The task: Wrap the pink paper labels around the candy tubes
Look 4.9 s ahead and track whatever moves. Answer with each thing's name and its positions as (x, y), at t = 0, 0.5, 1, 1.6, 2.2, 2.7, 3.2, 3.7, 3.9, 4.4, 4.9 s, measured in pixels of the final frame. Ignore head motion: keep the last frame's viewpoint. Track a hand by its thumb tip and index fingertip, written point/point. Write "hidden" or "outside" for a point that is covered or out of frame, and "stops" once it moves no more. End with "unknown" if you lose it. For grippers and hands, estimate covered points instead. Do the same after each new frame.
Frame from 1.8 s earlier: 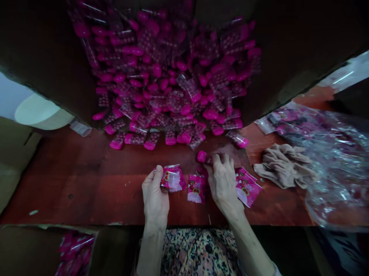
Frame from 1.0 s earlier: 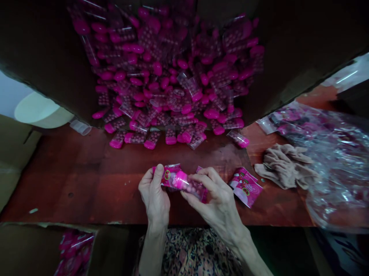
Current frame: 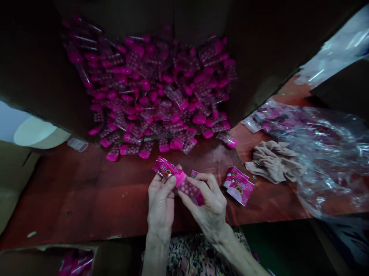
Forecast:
clear candy tube with pink cap: (188, 187) (200, 190) (204, 195) (194, 187) (187, 187) (184, 184) (162, 184) hidden hidden hidden hidden
pink printed label sleeve: (166, 169) (178, 171) (184, 176) (179, 170) (177, 171) (181, 179) (161, 183) hidden hidden hidden hidden
pink printed label sleeve: (193, 192) (193, 192) (193, 192) (193, 192) (193, 192) (193, 192) (193, 192) (193, 192) (193, 192) (192, 186) (187, 187)
left hand: (177, 175)/(172, 165) (195, 180)/(191, 176) (202, 187)/(198, 183) (189, 178)/(190, 179) (185, 185)/(182, 185) (194, 191)/(193, 188) (167, 195)/(170, 194) (70, 242)/(85, 233) (152, 206)/(151, 201) (178, 193)/(180, 191) (187, 188)/(183, 188)
right hand: (186, 188)/(186, 180) (199, 191)/(199, 183) (204, 197)/(204, 187) (196, 195)/(200, 178) (194, 198)/(192, 197) (192, 199)/(199, 188) (210, 185)/(211, 179) (278, 161)/(281, 157) (226, 181)/(222, 168) (198, 192)/(192, 193) (189, 195)/(192, 209)

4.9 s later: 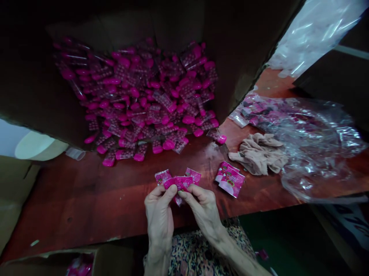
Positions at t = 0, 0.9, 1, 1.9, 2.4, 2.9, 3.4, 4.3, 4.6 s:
clear candy tube with pink cap: (217, 136) (211, 142) (207, 152) (173, 191) (178, 187) (180, 184) (182, 184) (178, 189) (170, 198)
pink printed label sleeve: (178, 183) (162, 178) (159, 176) (153, 173) (159, 171) (162, 169) (165, 172) (161, 172) (162, 174)
left hand: (176, 184)/(173, 184) (158, 172)/(157, 171) (155, 171)/(155, 170) (146, 169)/(151, 170) (157, 170)/(161, 171) (171, 172)/(170, 168) (174, 174)/(172, 173) (168, 178)/(172, 185) (163, 179)/(169, 185)
right hand: (179, 191)/(183, 204) (215, 147)/(206, 140) (209, 154)/(199, 149) (173, 196)/(171, 178) (175, 191)/(175, 174) (178, 189)/(176, 171) (180, 187)/(178, 188) (172, 195)/(169, 185) (169, 210)/(169, 174)

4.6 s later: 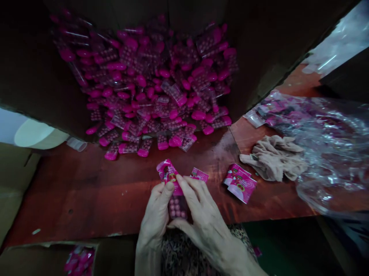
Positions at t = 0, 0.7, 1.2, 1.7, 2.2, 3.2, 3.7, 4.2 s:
clear candy tube with pink cap: (177, 201) (174, 205) (171, 194) (173, 194) (174, 197) (170, 190) (171, 188) (168, 191)
pink printed label sleeve: (169, 175) (168, 179) (164, 173) (166, 179) (166, 181) (159, 178) (165, 178) (164, 185)
left hand: (171, 182)/(176, 187) (166, 188)/(174, 195) (163, 182)/(172, 182) (174, 189)/(180, 189) (171, 189)/(177, 183) (163, 186)/(172, 183) (165, 187)/(174, 185) (163, 185)/(174, 182)
right hand: (174, 213)/(178, 177) (171, 215)/(171, 183) (175, 199)/(170, 193) (178, 199)/(174, 202) (181, 198)/(174, 195) (172, 195)/(172, 209) (169, 197)/(171, 207) (169, 198)/(172, 215)

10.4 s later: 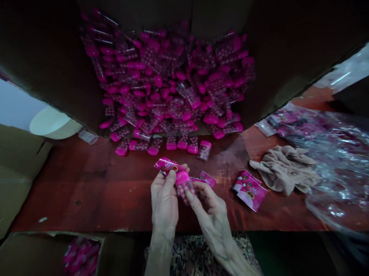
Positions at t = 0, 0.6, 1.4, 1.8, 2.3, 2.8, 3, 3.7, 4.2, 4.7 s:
pink printed label sleeve: (168, 166) (175, 165) (180, 170) (171, 173) (175, 170) (181, 176) (183, 180) (186, 179) (162, 170) (168, 175)
clear candy tube with pink cap: (185, 187) (186, 186) (189, 190) (183, 193) (185, 192) (182, 201) (184, 205) (187, 202) (173, 185) (179, 192)
left hand: (173, 166)/(176, 165) (181, 169)/(186, 170) (184, 180)/(193, 177) (182, 181)/(192, 176) (182, 184)/(190, 176) (184, 192)/(182, 182) (186, 194)/(186, 191) (186, 191)/(186, 188) (164, 178)/(173, 172) (173, 183)/(186, 181)
right hand: (188, 194)/(186, 188) (188, 192)/(187, 185) (193, 197)/(192, 188) (187, 200)/(185, 191) (183, 206)/(196, 176) (181, 208)/(183, 185) (179, 213)/(182, 191) (186, 205)/(183, 187) (179, 194)/(178, 192) (186, 196)/(183, 199)

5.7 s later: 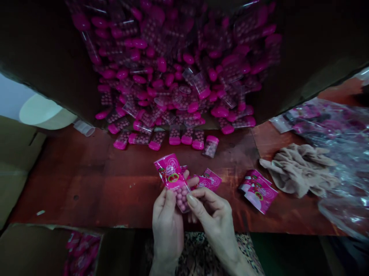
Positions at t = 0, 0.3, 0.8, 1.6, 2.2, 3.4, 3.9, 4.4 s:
pink printed label sleeve: (171, 172) (167, 176) (171, 179) (169, 185) hidden hidden hidden hidden
clear candy tube with pink cap: (180, 195) (176, 196) (178, 190) (173, 191) hidden hidden hidden hidden
pink printed label sleeve: (202, 184) (202, 184) (202, 184) (202, 184) (202, 184) (205, 182) (221, 179) (210, 183)
left hand: (169, 186)/(182, 178) (169, 187)/(180, 184) (174, 190)/(184, 187) (171, 191)/(176, 189) unknown
right hand: (187, 198)/(187, 205) (184, 200)/(183, 207) (183, 197)/(186, 195) (193, 195)/(199, 179) unknown

